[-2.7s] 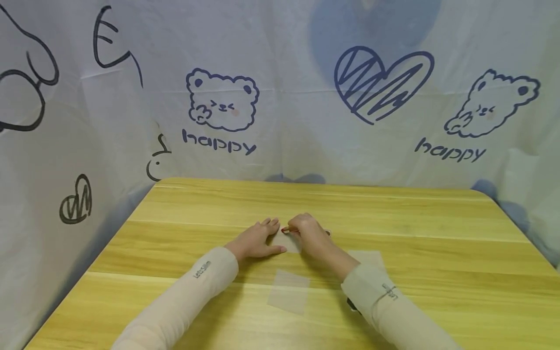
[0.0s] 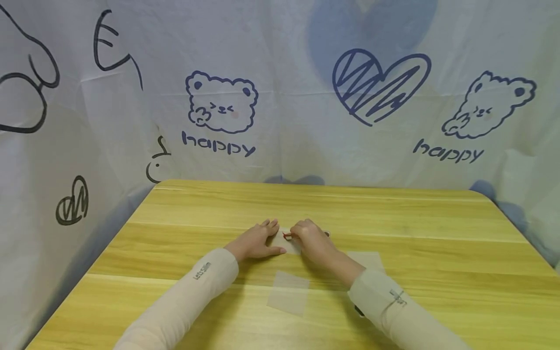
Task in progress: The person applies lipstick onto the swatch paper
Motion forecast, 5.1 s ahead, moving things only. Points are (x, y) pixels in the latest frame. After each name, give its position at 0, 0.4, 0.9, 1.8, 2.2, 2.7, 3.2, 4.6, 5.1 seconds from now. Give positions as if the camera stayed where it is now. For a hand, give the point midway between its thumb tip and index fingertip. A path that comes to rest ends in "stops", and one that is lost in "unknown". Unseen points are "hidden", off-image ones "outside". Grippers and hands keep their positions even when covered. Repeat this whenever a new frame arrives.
red lipstick in a gold tube: (291, 235) (292, 235) (292, 237) (294, 240) (294, 241) (295, 243) (296, 244) (299, 248) (301, 250)
right hand: (290, 234) (291, 235) (293, 236) (293, 239) (294, 240) (295, 243) (295, 244) (298, 247) (300, 250)

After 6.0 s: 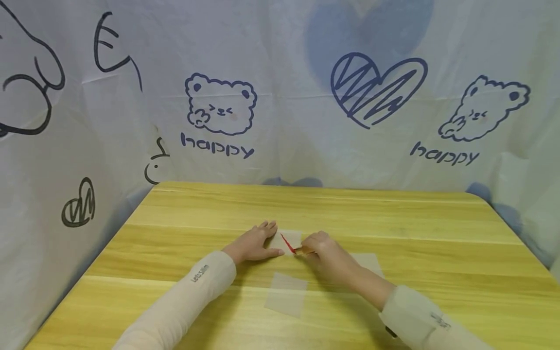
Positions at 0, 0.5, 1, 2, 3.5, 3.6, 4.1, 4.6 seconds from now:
red lipstick in a gold tube: (304, 250) (312, 247) (313, 255) (304, 271) (290, 274) stops
left hand: (279, 235) (279, 234) (277, 233) (279, 270) (277, 278) unknown
right hand: (301, 249) (310, 246) (311, 251) (301, 267) (284, 272) stops

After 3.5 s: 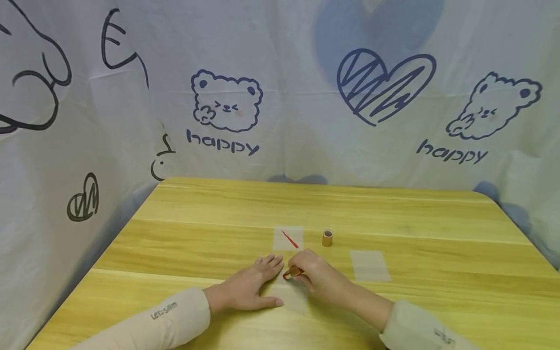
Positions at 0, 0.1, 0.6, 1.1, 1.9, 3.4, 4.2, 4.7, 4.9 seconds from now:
red lipstick in a gold tube: (295, 271) (295, 272) (294, 272) (294, 274) (295, 274) (297, 278) (299, 281) stops
right hand: (289, 269) (289, 269) (289, 271) (287, 270) (287, 271) (291, 274) (294, 276) stops

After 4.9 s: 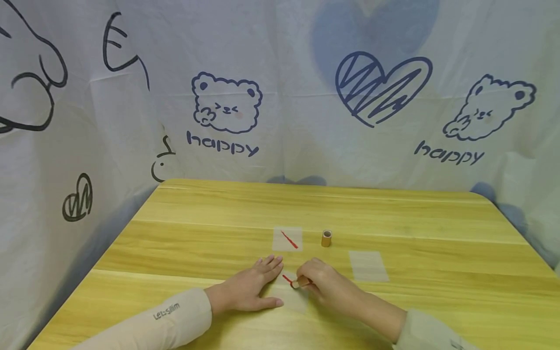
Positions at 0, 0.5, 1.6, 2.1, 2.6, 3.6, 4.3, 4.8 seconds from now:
red lipstick in a gold tube: (301, 282) (303, 284) (305, 288) (306, 289) (307, 292) (310, 295) (312, 300) (313, 303)
right hand: (297, 278) (298, 280) (300, 284) (300, 287) (302, 289) (306, 293) (307, 298) (308, 301)

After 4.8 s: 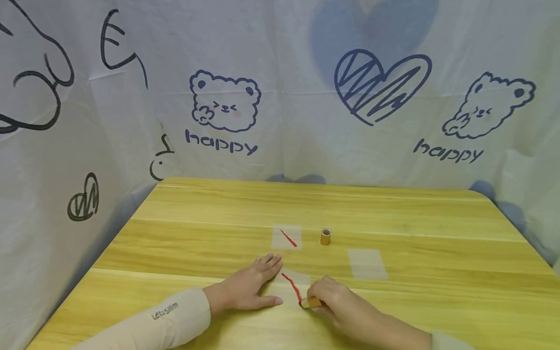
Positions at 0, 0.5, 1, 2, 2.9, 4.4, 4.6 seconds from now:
red lipstick in a gold tube: (312, 302) (315, 295) (326, 277) (368, 251) (378, 249) (372, 251) (372, 250)
right hand: (306, 300) (309, 292) (320, 274) (359, 249) (369, 246) (363, 250) (362, 250)

